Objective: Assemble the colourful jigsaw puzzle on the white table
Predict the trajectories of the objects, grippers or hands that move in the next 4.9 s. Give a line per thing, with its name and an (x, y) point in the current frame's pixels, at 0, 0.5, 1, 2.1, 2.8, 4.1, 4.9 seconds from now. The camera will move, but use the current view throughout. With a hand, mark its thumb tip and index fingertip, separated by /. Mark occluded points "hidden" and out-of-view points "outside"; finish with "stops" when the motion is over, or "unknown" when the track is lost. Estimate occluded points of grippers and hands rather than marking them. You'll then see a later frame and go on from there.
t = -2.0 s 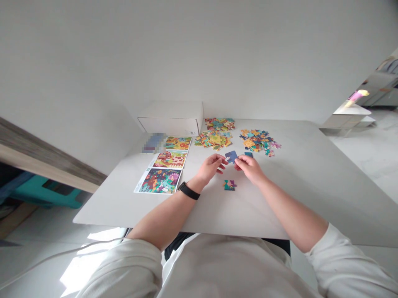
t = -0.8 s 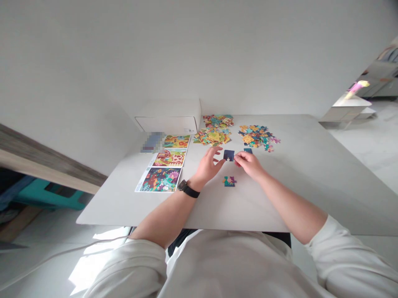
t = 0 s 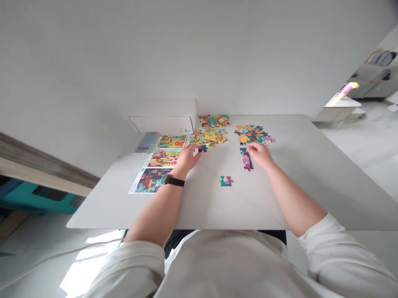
teal-blue edge puzzle piece: hidden hidden hidden hidden (261, 131) (231, 148) (224, 157)
left hand: (200, 153)/(201, 149) (200, 154)/(203, 153) (201, 151)/(205, 150) (217, 158)/(212, 170) (216, 157)/(213, 168) (217, 154)/(215, 155) (220, 156)/(217, 161)
right hand: (246, 148)/(245, 148) (241, 157)/(239, 152) (241, 157)/(239, 153) (266, 131)/(266, 129) (258, 133)/(260, 132) (233, 150)/(238, 148) (227, 158)/(230, 156)

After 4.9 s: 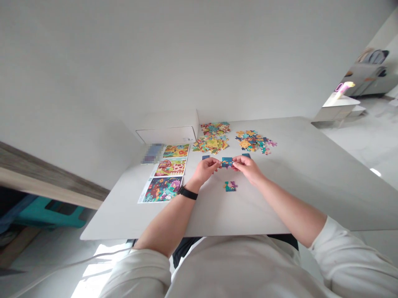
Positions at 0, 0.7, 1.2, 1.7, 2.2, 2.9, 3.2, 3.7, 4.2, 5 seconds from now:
teal-blue edge puzzle piece: (227, 162) (227, 162) (227, 162) (231, 159) (237, 153) (239, 156) stops
left hand: (223, 162)/(220, 166) (223, 161)/(220, 166) (224, 161)/(220, 166) (227, 165)/(227, 158) (233, 157)/(234, 154) (235, 160)/(237, 158) (235, 160)/(238, 158) (238, 162)/(242, 158) (239, 163)/(242, 159) (235, 162)/(236, 155)
right hand: (230, 164)/(232, 161) (233, 160)/(234, 157) (232, 167)/(228, 156) (235, 165)/(233, 152) (250, 160)/(246, 157) (248, 162)/(244, 161) (249, 162)/(245, 161) (248, 162)/(244, 161) (248, 162)/(244, 161) (249, 161)/(242, 157)

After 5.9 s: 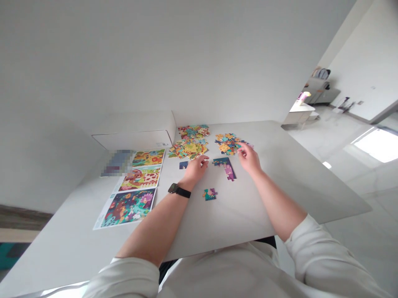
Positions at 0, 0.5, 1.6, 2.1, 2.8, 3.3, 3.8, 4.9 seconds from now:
orange puzzle piece: (225, 147) (225, 147) (225, 149) (235, 143) hidden hidden hidden hidden
dark purple edge puzzle piece: hidden hidden hidden hidden (233, 143) (230, 141) (211, 154) (208, 153)
left hand: (206, 163)/(209, 159) (209, 164)/(210, 161) (208, 166)/(210, 162) (208, 166)/(210, 162) (208, 166)/(210, 162) (208, 166)/(210, 162) (205, 154)/(205, 156) (204, 156)/(200, 148)
right hand: (240, 152)/(237, 143) (235, 148)/(234, 144) (226, 153)/(230, 144) (239, 143)/(239, 143) (233, 148)/(230, 143) (231, 139)/(230, 141) (212, 151)/(213, 153) (211, 153)/(213, 158)

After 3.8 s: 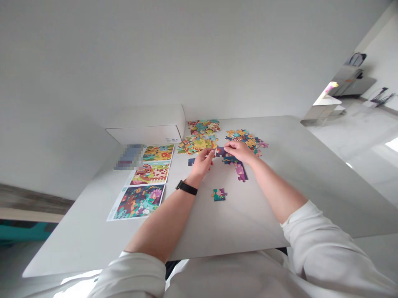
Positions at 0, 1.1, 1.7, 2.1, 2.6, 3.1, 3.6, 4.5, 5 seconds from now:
dark purple edge puzzle piece: (221, 151) (218, 151) (212, 152) (203, 163) (192, 170) stops
left hand: (215, 151)/(215, 153) (214, 153)/(210, 145) (208, 159)/(208, 150) (200, 171)/(200, 159) (189, 175)/(191, 168) (191, 174)/(193, 169) (191, 173)/(194, 166) (192, 172)/(191, 161) (191, 173)/(190, 161)
right hand: (222, 149)/(223, 151) (221, 150)/(224, 155) (216, 152)/(219, 157) (208, 162)/(211, 166) (208, 172)/(207, 172) (207, 174)/(205, 174) (199, 180)/(194, 173) stops

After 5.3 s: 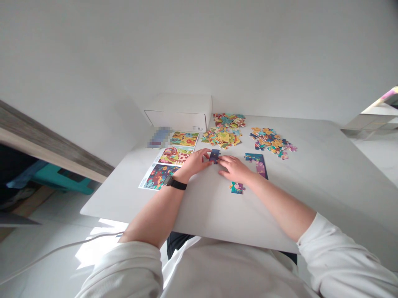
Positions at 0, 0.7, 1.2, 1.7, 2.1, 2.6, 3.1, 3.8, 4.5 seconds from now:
left hand: (211, 163)/(212, 153) (211, 163)/(212, 155) (212, 162)/(214, 154) (212, 160)/(214, 157) (212, 160)/(213, 156) (212, 160)/(213, 156) (211, 155)/(213, 153) (237, 135)/(239, 131) (234, 134)/(237, 131)
right hand: (219, 172)/(214, 163) (219, 171)/(215, 162) (220, 171)/(215, 161) (249, 144)/(246, 140) (289, 143)/(288, 138) (285, 141)/(281, 145) (281, 141)/(279, 138) (258, 146)/(261, 146) (257, 143)/(264, 143)

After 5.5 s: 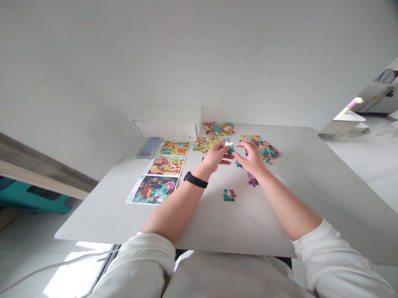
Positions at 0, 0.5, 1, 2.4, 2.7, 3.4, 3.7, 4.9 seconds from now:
teal, purple and white puzzle piece: (229, 148) (231, 148) (229, 148) (247, 175) (241, 186) (243, 184) (244, 185) (240, 196)
green and magenta puzzle piece: (229, 195) (229, 195) (229, 195) (229, 195) (229, 195) (224, 194) (221, 194) (216, 193)
left hand: (233, 144)/(229, 149) (231, 148)/(225, 149) (227, 146)/(222, 149) (224, 176)/(224, 174) (227, 194)/(228, 186) (223, 199)/(229, 191) (220, 199)/(226, 191) (219, 201)/(220, 191)
right hand: (235, 152)/(235, 148) (234, 152)/(236, 156) (232, 153)/(235, 158) (248, 182)/(245, 175) (243, 193)/(240, 187) (243, 191)/(241, 185) (243, 190)/(242, 183) (241, 203)/(237, 193)

